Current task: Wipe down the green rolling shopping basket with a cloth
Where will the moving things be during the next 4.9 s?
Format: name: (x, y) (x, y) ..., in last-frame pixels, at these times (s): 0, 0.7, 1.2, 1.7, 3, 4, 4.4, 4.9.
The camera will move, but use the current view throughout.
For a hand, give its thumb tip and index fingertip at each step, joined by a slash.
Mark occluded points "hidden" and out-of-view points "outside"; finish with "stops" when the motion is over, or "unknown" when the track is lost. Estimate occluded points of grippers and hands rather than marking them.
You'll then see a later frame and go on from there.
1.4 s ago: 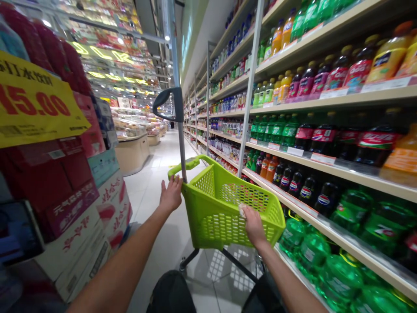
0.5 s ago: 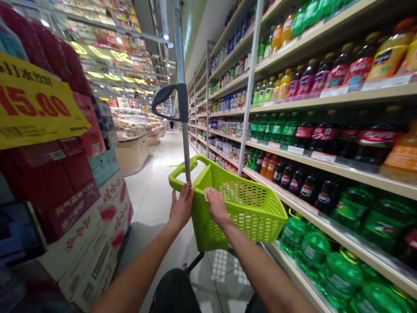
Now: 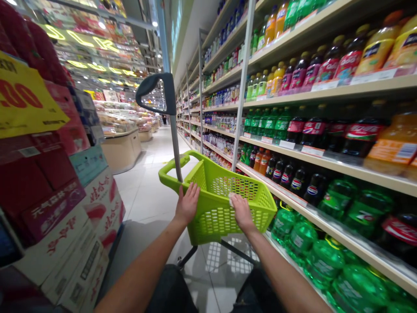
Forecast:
small white cloth: (232, 199) (245, 201) (246, 202) (231, 200) (219, 198) (177, 156) (212, 195) (232, 201)
left hand: (194, 200)/(200, 188) (199, 206)/(205, 191) (199, 208)/(205, 192) (202, 210)/(207, 194) (170, 195)/(176, 179) (166, 202)/(177, 184) (170, 202)/(179, 185) (192, 203)/(196, 190)
right hand: (238, 205)/(231, 198) (249, 208)/(242, 199) (251, 209)/(244, 200) (241, 207)/(233, 199) (223, 202)/(216, 193) (181, 171)/(172, 165) (214, 203)/(206, 192) (231, 205)/(224, 196)

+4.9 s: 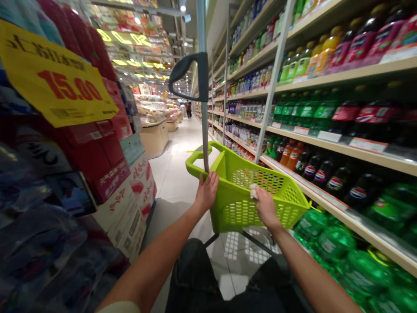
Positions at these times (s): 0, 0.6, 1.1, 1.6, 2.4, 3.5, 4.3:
small white cloth: (254, 191) (254, 187) (273, 190) (282, 194) (246, 187) (258, 191) (278, 193)
left hand: (215, 188)/(219, 177) (228, 195)/(236, 183) (228, 198)/(237, 183) (229, 198)/(236, 183) (224, 194)/(230, 180) (236, 205)/(246, 193) (254, 212)/(263, 201)
right hand: (253, 195)/(246, 186) (259, 196)/(252, 187) (280, 206)/(271, 194) (289, 207)/(281, 196) (252, 200)/(246, 188) (259, 209)/(250, 200) (280, 215)/(270, 203)

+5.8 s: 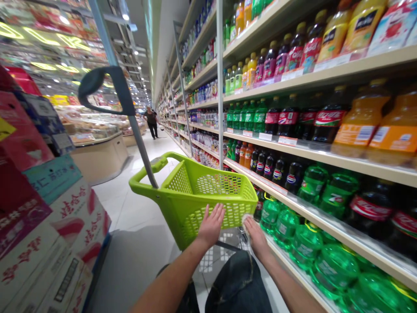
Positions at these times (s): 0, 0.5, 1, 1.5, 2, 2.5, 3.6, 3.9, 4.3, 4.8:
small white cloth: (247, 222) (210, 209) (191, 200) (164, 194) (174, 190) (202, 197) (243, 197) (249, 199) (213, 197) (212, 201)
left hand: (219, 223)/(225, 210) (187, 219)/(194, 205) (169, 225)/(174, 210) (144, 239)/(152, 214) (144, 232)/(152, 207) (167, 209)/(172, 192) (188, 212)/(194, 197) (188, 215)/(194, 199) (179, 213)/(185, 195) (169, 211)/(173, 194)
right hand: (249, 224)/(241, 216) (221, 220)/(210, 210) (199, 215)/(189, 209) (164, 213)/(156, 209) (183, 200)/(174, 192) (211, 201)/(203, 193) (239, 205)/(232, 196) (249, 204)/(244, 196) (220, 207)/(212, 199) (215, 206)/(206, 198)

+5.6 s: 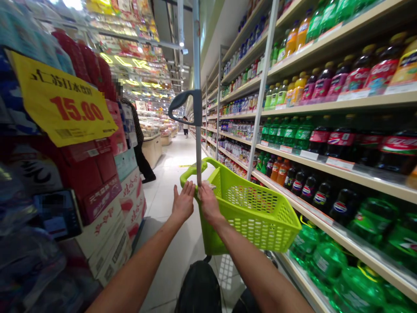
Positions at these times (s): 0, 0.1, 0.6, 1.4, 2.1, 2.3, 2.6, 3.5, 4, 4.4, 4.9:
small white cloth: (205, 185) (205, 188) (195, 149) (200, 149) (230, 197) (262, 208) (254, 203) (283, 219) (292, 239) (274, 230) (252, 232)
left hand: (189, 201)/(196, 185) (189, 201)/(195, 185) (189, 200)/(196, 186) (189, 202)/(196, 185) (204, 204)/(208, 188) (212, 205)/(217, 191) (225, 207)/(229, 197) (236, 219)/(243, 205) (234, 220)/(242, 206) (233, 225)/(242, 213) (224, 227)/(232, 216)
right hand: (204, 195)/(199, 186) (210, 200)/(203, 192) (196, 168)/(188, 164) (205, 167)/(196, 162) (236, 209)/(229, 199) (265, 218)/(256, 207) (261, 216)/(253, 207) (281, 241)/(273, 227) (294, 249)/(283, 235) (278, 242)/(266, 230) (252, 237)/(243, 228)

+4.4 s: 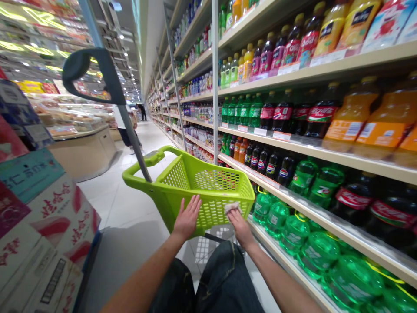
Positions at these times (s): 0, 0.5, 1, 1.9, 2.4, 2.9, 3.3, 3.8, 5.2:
small white cloth: (232, 208) (212, 216) (194, 214) (187, 192) (165, 183) (139, 171) (159, 183) (191, 188) (245, 188)
left hand: (192, 215)/(201, 200) (183, 220)/(191, 206) (171, 223)/(179, 208) (138, 197)/(141, 177) (136, 197)/(144, 179) (140, 196)/(148, 180) (141, 196)/(148, 178) (170, 196)/(174, 182) (197, 204)/(203, 188)
right hand: (236, 218)/(225, 210) (213, 221)/(203, 215) (197, 218)/(188, 213) (191, 195)/(181, 186) (167, 193)/(156, 187) (147, 176)/(134, 174) (170, 186)/(161, 179) (201, 196)/(191, 186) (242, 199)/(235, 189)

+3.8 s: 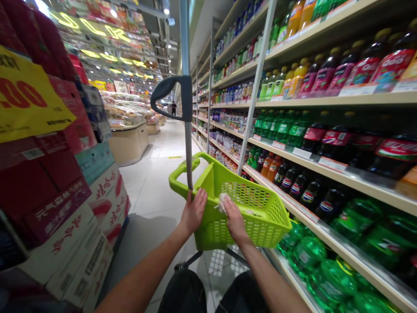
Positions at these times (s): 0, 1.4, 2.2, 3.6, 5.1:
small white cloth: (223, 203) (280, 215) (248, 202) (199, 210) (264, 207)
left hand: (204, 208)/(208, 194) (227, 221)/(234, 205) (214, 211)/(218, 197) (179, 213)/(188, 196) (211, 205)/(216, 192)
right hand: (231, 213)/(223, 201) (275, 228)/(268, 214) (251, 217)/(243, 202) (200, 216)/(193, 209) (255, 214)/(248, 202)

